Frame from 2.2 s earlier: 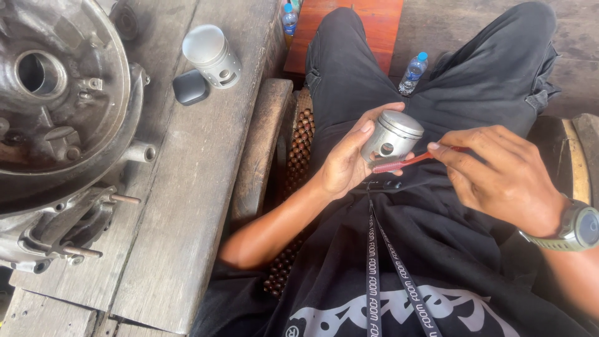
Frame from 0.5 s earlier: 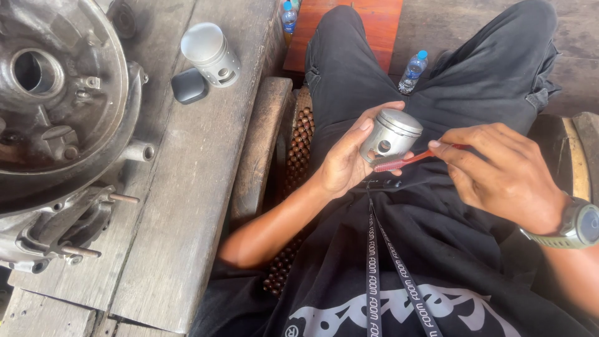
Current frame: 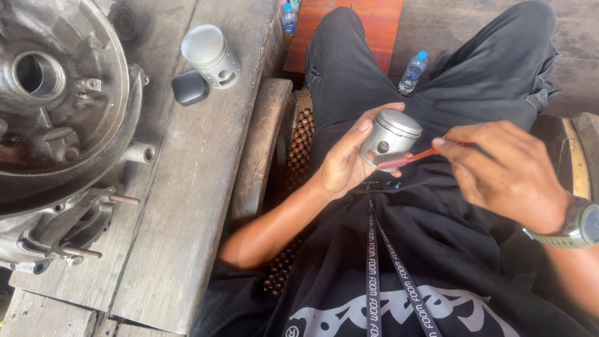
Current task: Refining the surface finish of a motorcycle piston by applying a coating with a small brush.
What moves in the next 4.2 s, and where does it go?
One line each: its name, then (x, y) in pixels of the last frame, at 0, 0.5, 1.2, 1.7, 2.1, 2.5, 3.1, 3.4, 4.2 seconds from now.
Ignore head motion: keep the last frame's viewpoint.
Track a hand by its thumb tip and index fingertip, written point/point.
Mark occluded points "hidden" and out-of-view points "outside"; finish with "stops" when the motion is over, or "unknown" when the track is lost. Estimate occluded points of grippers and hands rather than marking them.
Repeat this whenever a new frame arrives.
small red brush: (423, 154) (432, 144) (418, 159) (427, 150) (426, 151) (426, 150) (435, 140) (426, 148) (428, 146)
right hand: (456, 153)/(440, 148) (465, 140)/(452, 140) (450, 155)/(434, 150) (457, 146)/(447, 148) (457, 148)/(445, 147) (456, 147)/(446, 147) (468, 137)/(454, 135) (457, 145)/(446, 143) (456, 144)/(448, 142)

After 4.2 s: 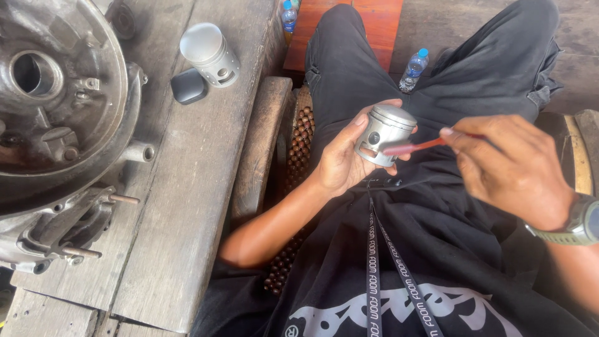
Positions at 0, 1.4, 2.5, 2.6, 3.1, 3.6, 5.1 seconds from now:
small red brush: (429, 144) (436, 138) (426, 146) (432, 142) (421, 152) (414, 160) (424, 150)
right hand: (457, 143)/(449, 140) (470, 134)/(455, 133) (457, 144)/(446, 144) (464, 140)/(452, 139) (450, 151)/(438, 147) (445, 156)/(430, 151) (455, 149)/(443, 147)

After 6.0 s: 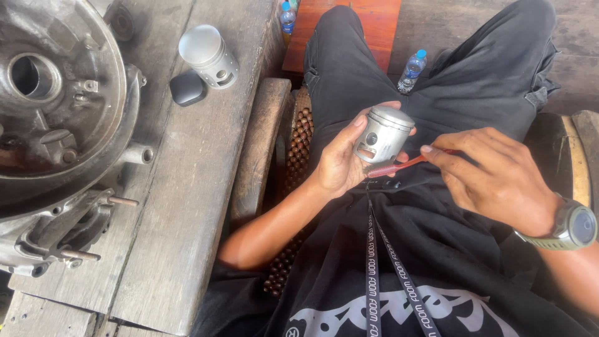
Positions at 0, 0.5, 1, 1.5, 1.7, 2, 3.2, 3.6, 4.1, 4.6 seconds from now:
small red brush: (413, 162) (423, 150) (430, 142) (418, 155) (426, 147) (415, 159) (417, 157) (416, 157) (428, 146) (425, 148)
right hand: (444, 158)/(428, 154) (455, 149)/(443, 146) (462, 140)/(449, 138) (448, 155)/(434, 148) (457, 145)/(444, 145) (446, 156)/(431, 149) (448, 154)/(434, 149) (448, 156)/(433, 149) (463, 140)/(446, 141) (457, 145)/(444, 144)

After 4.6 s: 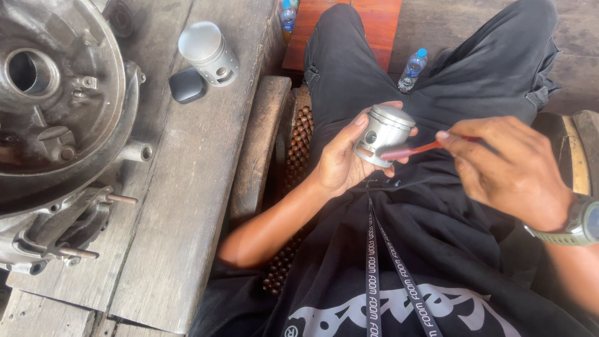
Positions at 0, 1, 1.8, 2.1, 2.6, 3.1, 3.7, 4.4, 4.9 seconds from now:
small red brush: (426, 147) (418, 155) (421, 153) (413, 160) (423, 150) (421, 151) (429, 146) (419, 155) (426, 149)
left hand: (366, 118)/(400, 106) (365, 116)/(398, 105) (369, 118)/(400, 106) (373, 122)/(399, 105) (377, 124)/(400, 105) (377, 123)/(399, 106) (374, 123)/(389, 121) (376, 124)/(389, 118) (375, 123)/(384, 121)
right hand: (458, 144)/(445, 143) (452, 155)/(434, 148) (456, 151)/(438, 147) (448, 155)/(430, 150) (459, 147)/(442, 145) (458, 146)/(440, 147) (461, 142)/(447, 143) (455, 149)/(439, 149) (462, 142)/(447, 144)

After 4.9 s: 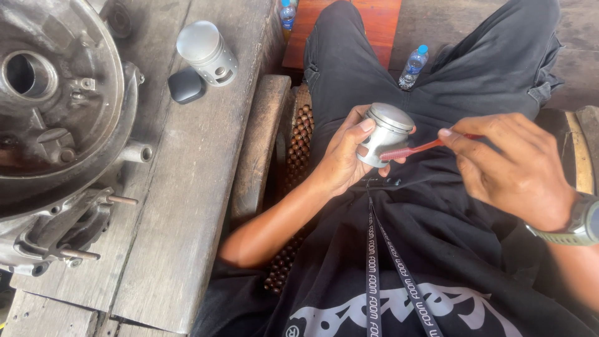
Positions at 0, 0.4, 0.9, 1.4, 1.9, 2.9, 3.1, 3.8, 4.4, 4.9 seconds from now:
silver metal piston: (385, 134) (384, 133) (384, 132) (379, 130) (372, 127) (383, 134) (383, 134) (376, 134) (370, 136) (368, 137)
left hand: (375, 121)/(384, 119) (373, 116)/(378, 122) (375, 123)/(382, 116) (363, 112)/(378, 110) (359, 118)/(372, 105) (378, 125)/(399, 103) (380, 125)/(396, 97) (368, 120)/(392, 98) (353, 122)/(392, 109) (353, 123)/(391, 113)
right hand: (464, 139)/(448, 142) (462, 142)/(442, 141) (458, 147)/(439, 144) (476, 129)/(457, 133) (469, 135)/(449, 139) (468, 134)/(450, 138) (467, 135)/(450, 139) (466, 139)/(446, 141) (473, 144)/(447, 144) (473, 145)/(445, 143)

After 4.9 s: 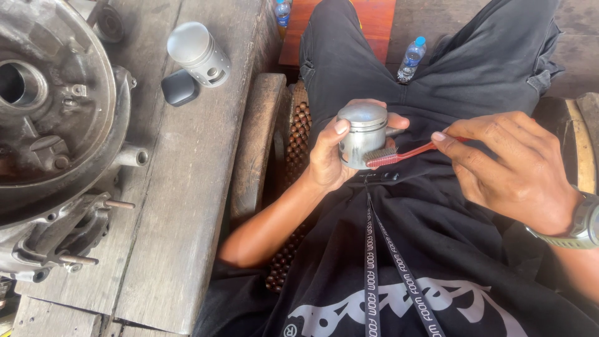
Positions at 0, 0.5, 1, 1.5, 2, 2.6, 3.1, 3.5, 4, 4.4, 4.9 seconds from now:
silver metal piston: (362, 135) (363, 134) (363, 133) (367, 134) (369, 135) (367, 133) stops
small red brush: (417, 150) (419, 149) (420, 147) (419, 148) (418, 149) (418, 148) (419, 147) (425, 141) (418, 145) (421, 143) (424, 142)
left hand: (346, 121)/(384, 109) (338, 120)/(388, 99) (355, 124)/(385, 91) (366, 128)/(380, 89) (369, 130)/(384, 92) (358, 121)/(384, 90) (358, 122)/(386, 86) stops

